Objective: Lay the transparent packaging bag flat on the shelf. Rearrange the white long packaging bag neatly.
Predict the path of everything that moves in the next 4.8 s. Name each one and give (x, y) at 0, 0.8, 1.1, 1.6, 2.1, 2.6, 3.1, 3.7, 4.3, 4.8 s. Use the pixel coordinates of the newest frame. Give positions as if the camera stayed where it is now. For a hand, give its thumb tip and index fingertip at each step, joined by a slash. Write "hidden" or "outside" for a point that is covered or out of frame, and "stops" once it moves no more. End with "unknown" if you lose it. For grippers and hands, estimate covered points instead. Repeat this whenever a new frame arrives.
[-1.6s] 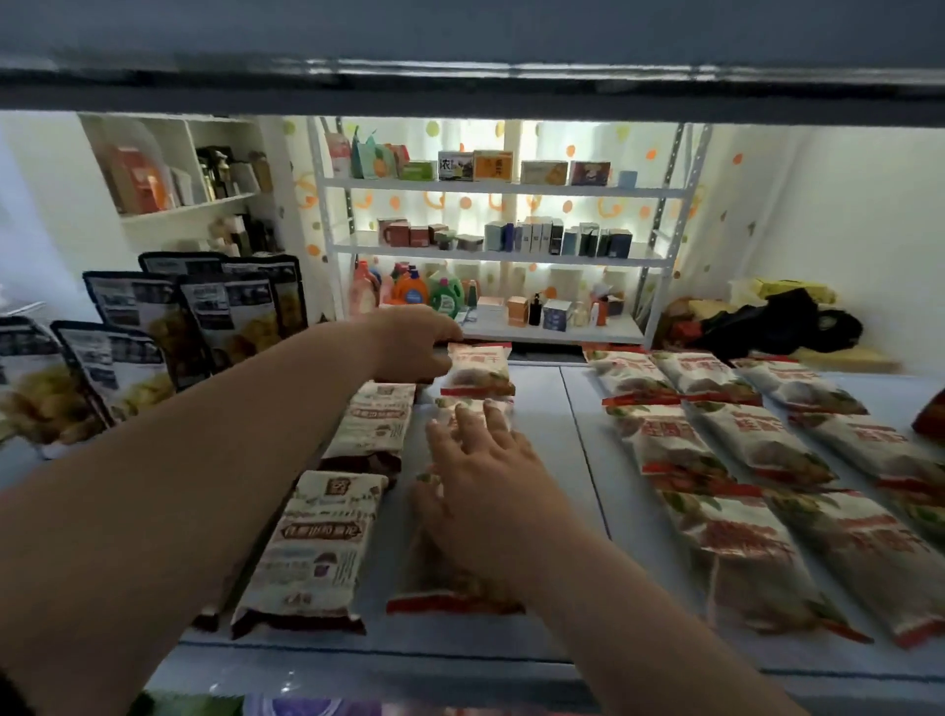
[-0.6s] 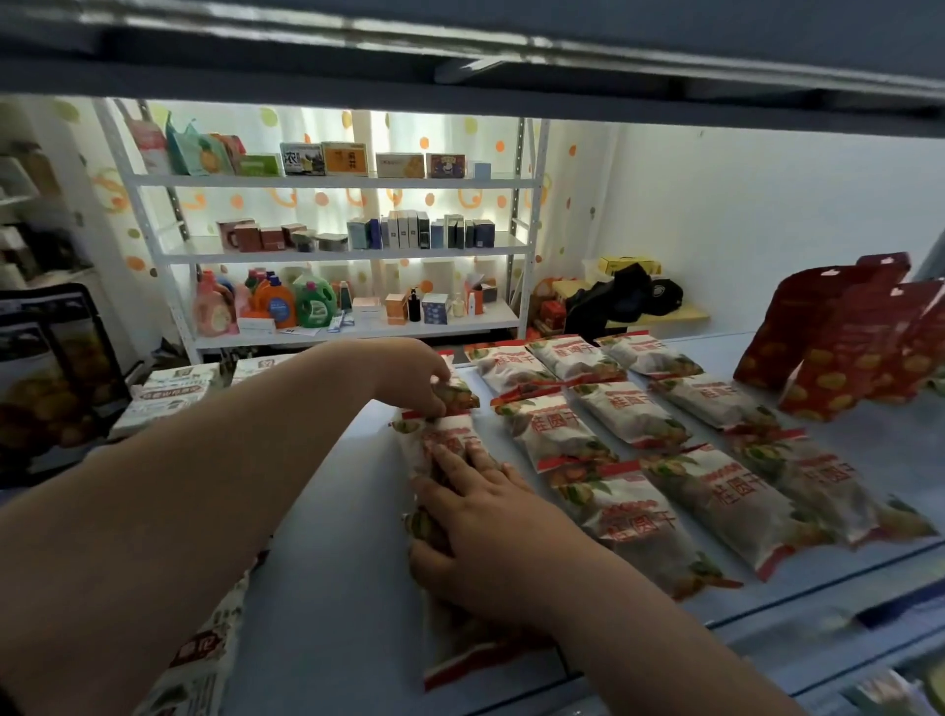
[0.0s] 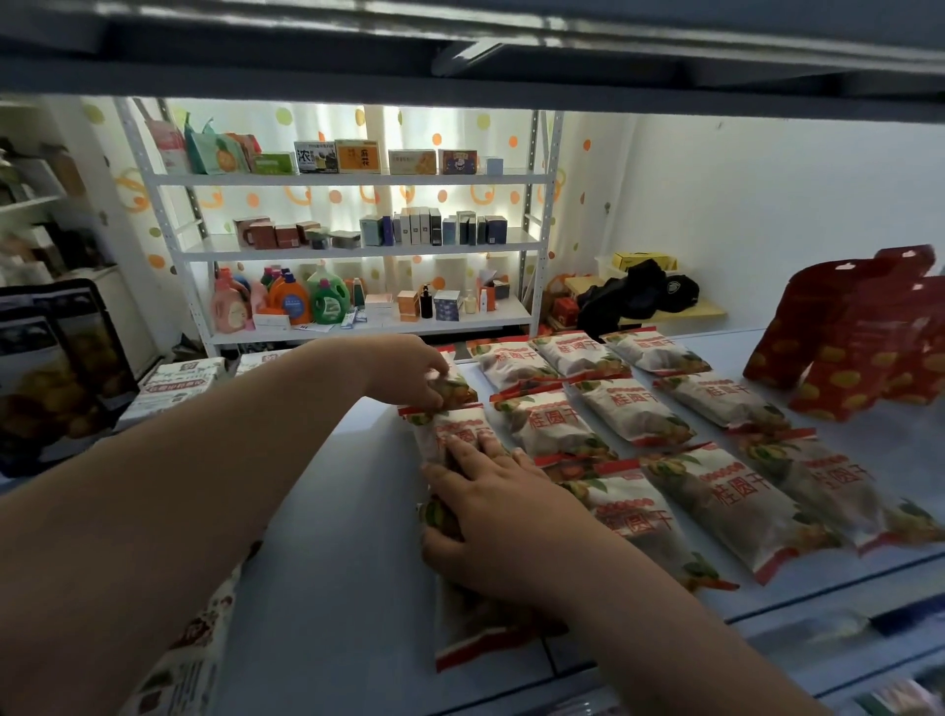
transparent bag of dried longan with red trim: (447, 384) (433, 379) stops
transparent bag of dried longan with red trim: (455, 438) (462, 452) (461, 455) (465, 460) (451, 457) stops
transparent bag of dried longan with red trim: (484, 576) (471, 564) (469, 565) (495, 566) (511, 571) (500, 559) stops
long white snack packet: (189, 650) (189, 650) (189, 650) (189, 650) (189, 650) (189, 650) (169, 633) (208, 650) (323, 604) (338, 609)
long white snack packet: (229, 478) (229, 478) (229, 478) (229, 478) (229, 478) (229, 478) (229, 478) (252, 472) (334, 459) (326, 445)
long white snack packet: (261, 362) (261, 362) (261, 362) (261, 362) (261, 362) (261, 362) (261, 362) (261, 362) (261, 362) (267, 384)
left hand: (441, 397)/(450, 367) (460, 448)/(490, 407) (457, 454)/(487, 424) (473, 452)/(503, 410) (600, 596)/(574, 516) (566, 618)/(543, 543) (246, 619)/(243, 523) outside/(252, 538) (388, 675)/(369, 518) (375, 515)/(373, 459)
right hand: (419, 523)/(417, 447) (453, 606)/(469, 517) (454, 609)/(479, 513) (515, 567)/(523, 503) (622, 581)/(585, 487) (618, 582)/(580, 496) (325, 540)/(293, 497) (236, 502)/(198, 490) (330, 466)/(284, 469) (320, 368)/(242, 389)

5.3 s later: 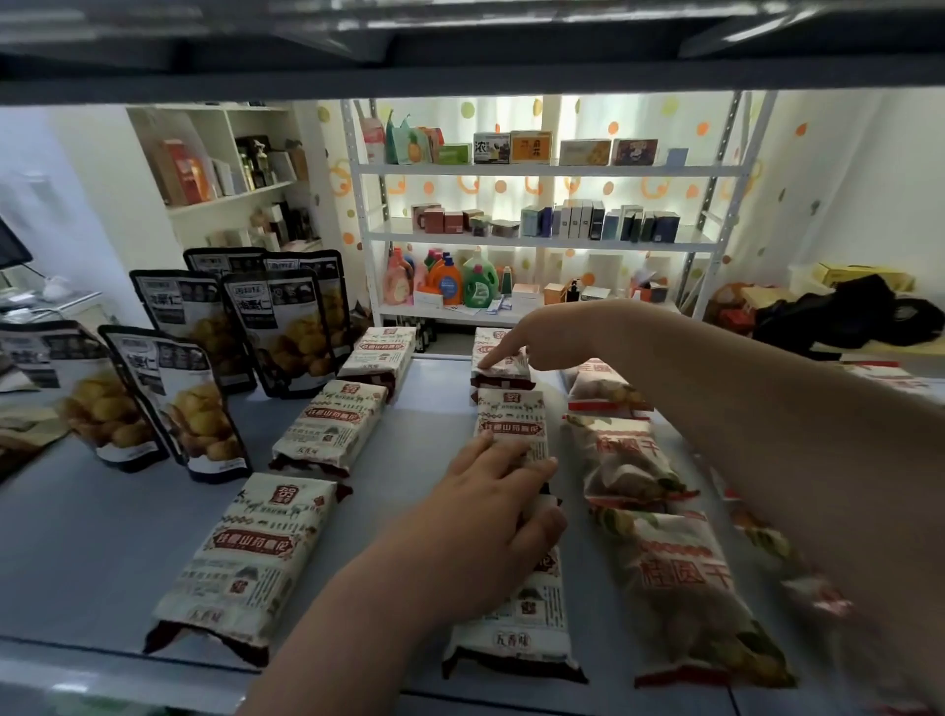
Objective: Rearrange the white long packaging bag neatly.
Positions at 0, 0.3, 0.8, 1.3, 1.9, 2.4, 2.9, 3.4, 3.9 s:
long white snack packet: (514, 583) (515, 582) (519, 586) (530, 596) (514, 589) stops
long white snack packet: (251, 561) (251, 561) (251, 561) (251, 561) (251, 561) (286, 571) (308, 584) (316, 594) (349, 599)
long white snack packet: (332, 425) (332, 425) (332, 425) (332, 425) (339, 423) (345, 422) (356, 429) (370, 428) (385, 428)
long white snack packet: (378, 357) (378, 357) (378, 357) (378, 357) (378, 357) (376, 353) (392, 349) (402, 362) (434, 358)
left hand: (559, 506)/(553, 446) (555, 506)/(554, 443) (525, 614)/(540, 528) (530, 668)/(531, 530) (363, 485)/(387, 430) (357, 492)/(365, 424) (374, 503)/(381, 423) (387, 506)/(394, 423) (407, 507)/(409, 424)
right hand: (542, 347)/(476, 362) (540, 357)/(493, 348) (510, 449)/(489, 415) (526, 470)/(501, 431) (487, 584)/(471, 512) (433, 359)/(384, 335) (443, 347)/(387, 356) (384, 365)/(370, 350) (423, 362)/(402, 352)

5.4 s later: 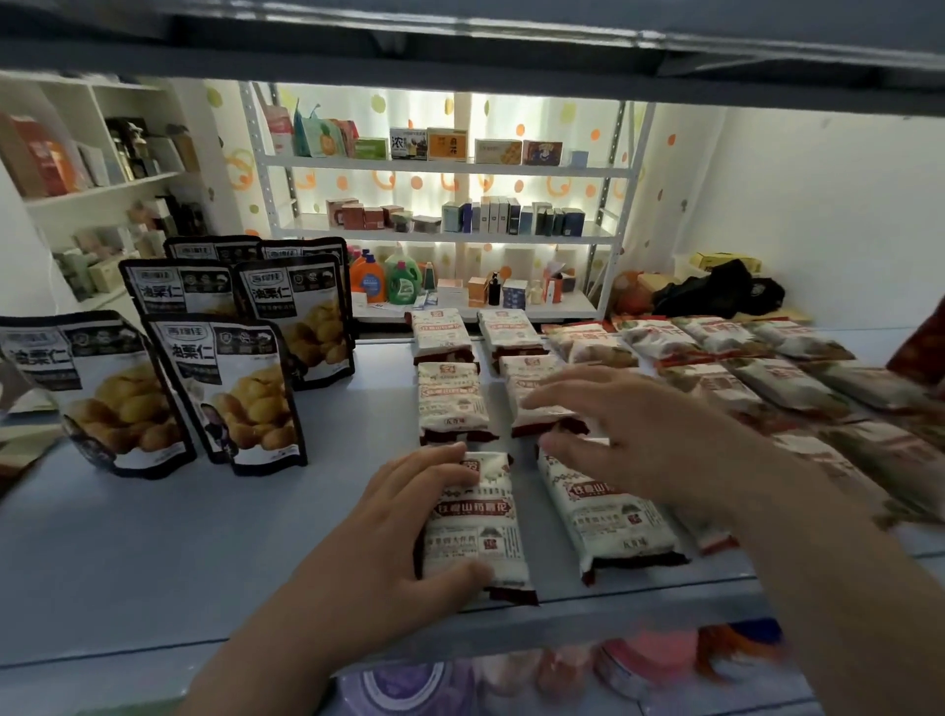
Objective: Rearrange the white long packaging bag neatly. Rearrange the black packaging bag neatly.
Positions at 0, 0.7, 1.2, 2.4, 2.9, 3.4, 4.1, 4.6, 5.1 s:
long white snack packet: (605, 505) (554, 483) (554, 517) stops
black chestnut pouch: (232, 394) (232, 394) (232, 394) (335, 409) stops
black chestnut pouch: (100, 394) (100, 394) (100, 394) (178, 419) (154, 421) (162, 422) stops
black chestnut pouch: (298, 320) (298, 320) (298, 320) (298, 320) (298, 320) (296, 317) (347, 318) stops
black chestnut pouch: (185, 298) (185, 298) (185, 298) (185, 298) (185, 298) (187, 315) (210, 322) (207, 322) (200, 327)
left hand: (496, 576)/(488, 477) (502, 588)/(503, 474) (293, 488)/(300, 393) (149, 385)/(169, 371) (119, 370)/(146, 345) (164, 293)/(182, 268) (187, 318)/(205, 309) (180, 321)/(193, 315) (170, 232)/(165, 201)
right hand: (537, 438)/(512, 398) (567, 550)/(543, 444) (426, 473)/(392, 391) (348, 364)/(325, 337) (311, 359)/(314, 336) (303, 273)/(288, 248) (363, 288)/(338, 274) (366, 291)/(339, 278) (322, 233)/(315, 207)

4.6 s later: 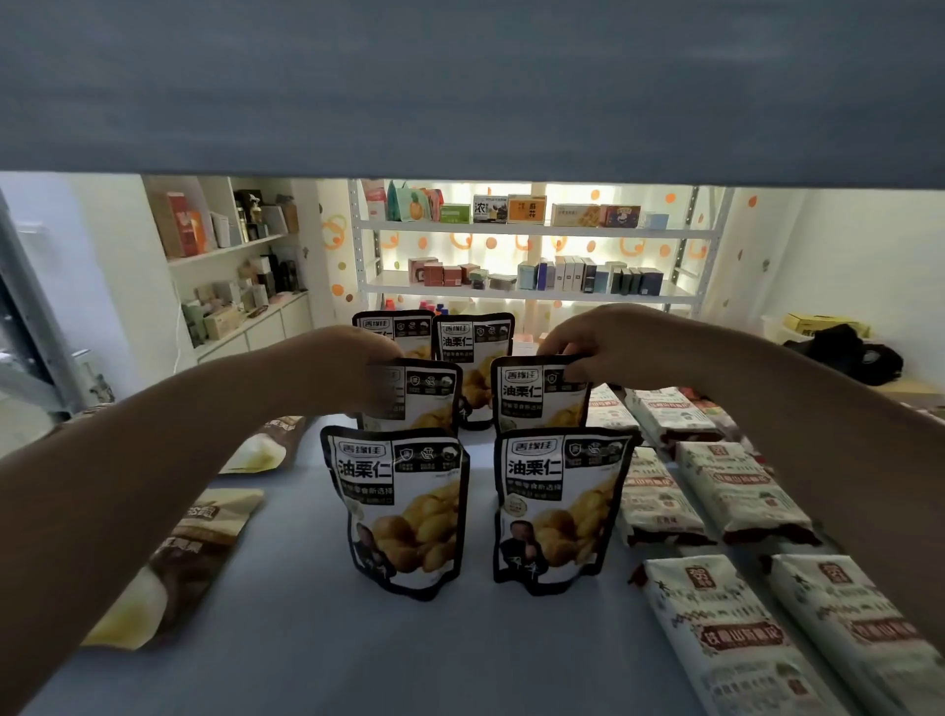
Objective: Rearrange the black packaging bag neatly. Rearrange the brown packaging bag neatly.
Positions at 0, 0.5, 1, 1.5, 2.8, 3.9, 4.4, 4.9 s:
black chestnut pouch: (474, 362) (474, 362) (493, 364) (521, 355) stops
black chestnut pouch: (396, 334) (396, 334) (411, 348) (432, 354) stops
brown and cream snack pouch: (170, 568) (170, 568) (170, 568) (170, 568) (170, 568) (170, 568) (170, 568) (224, 571)
brown and cream snack pouch: outside outside outside outside outside outside outside (55, 564)
left hand: (389, 398)/(401, 393) (369, 310)/(364, 281) (396, 334)/(405, 332) (417, 341)/(427, 336) (416, 316)/(425, 266) outside outside (40, 639)/(96, 543)
right hand: (561, 373)/(534, 359) (508, 312)/(497, 287) (522, 329)/(499, 323) (544, 338)/(525, 327) (549, 315)/(539, 287) outside/(162, 693) (36, 639)/(74, 533) (56, 675)/(152, 555)

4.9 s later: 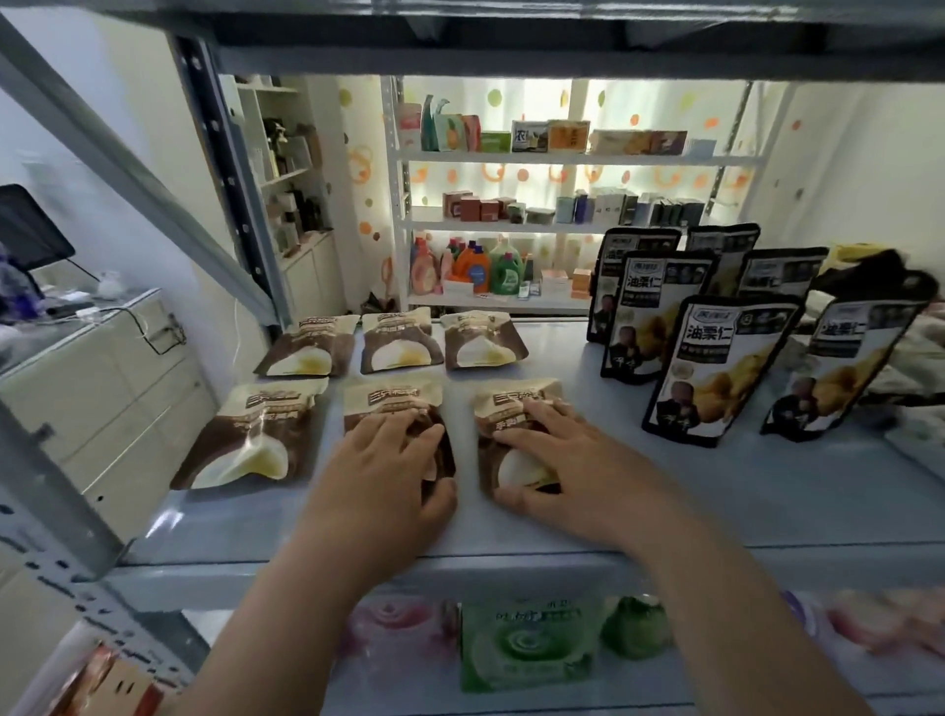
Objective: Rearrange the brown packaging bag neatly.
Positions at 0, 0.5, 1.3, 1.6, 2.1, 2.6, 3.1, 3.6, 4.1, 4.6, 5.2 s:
brown and cream snack pouch: (524, 435) (543, 440) (555, 445) (555, 445) (555, 445) (555, 445) (536, 437) (525, 446) (500, 451) (457, 459) (457, 459)
brown and cream snack pouch: (396, 431) (417, 442) (413, 452) (413, 452) (413, 452) (413, 452) (420, 437) (415, 445) (406, 450) stops
brown and cream snack pouch: (254, 434) (254, 434) (254, 434) (254, 434) (254, 434) (254, 434) (254, 434) (254, 434) (273, 428) stops
brown and cream snack pouch: (483, 340) (483, 340) (472, 341) (474, 339) (498, 341) (494, 339) (503, 333) stops
left hand: (455, 472)/(440, 410) (453, 490)/(461, 436) (418, 357)/(436, 336) (420, 361)/(441, 352) (415, 369)/(445, 354) (422, 361)/(451, 353) (457, 445)/(463, 400) (405, 435)/(409, 386) (288, 434)/(294, 406) (282, 445)/(288, 400) (288, 452)/(303, 407)
right hand: (494, 491)/(494, 417) (511, 490)/(512, 427) (465, 340)/(448, 317) (487, 352)/(462, 340) (504, 353)/(477, 337) (501, 355)/(473, 348) (502, 444)/(504, 398) (475, 423)/(481, 383) (319, 344)/(295, 324) (322, 350)/(311, 346) (348, 395)/(341, 369)

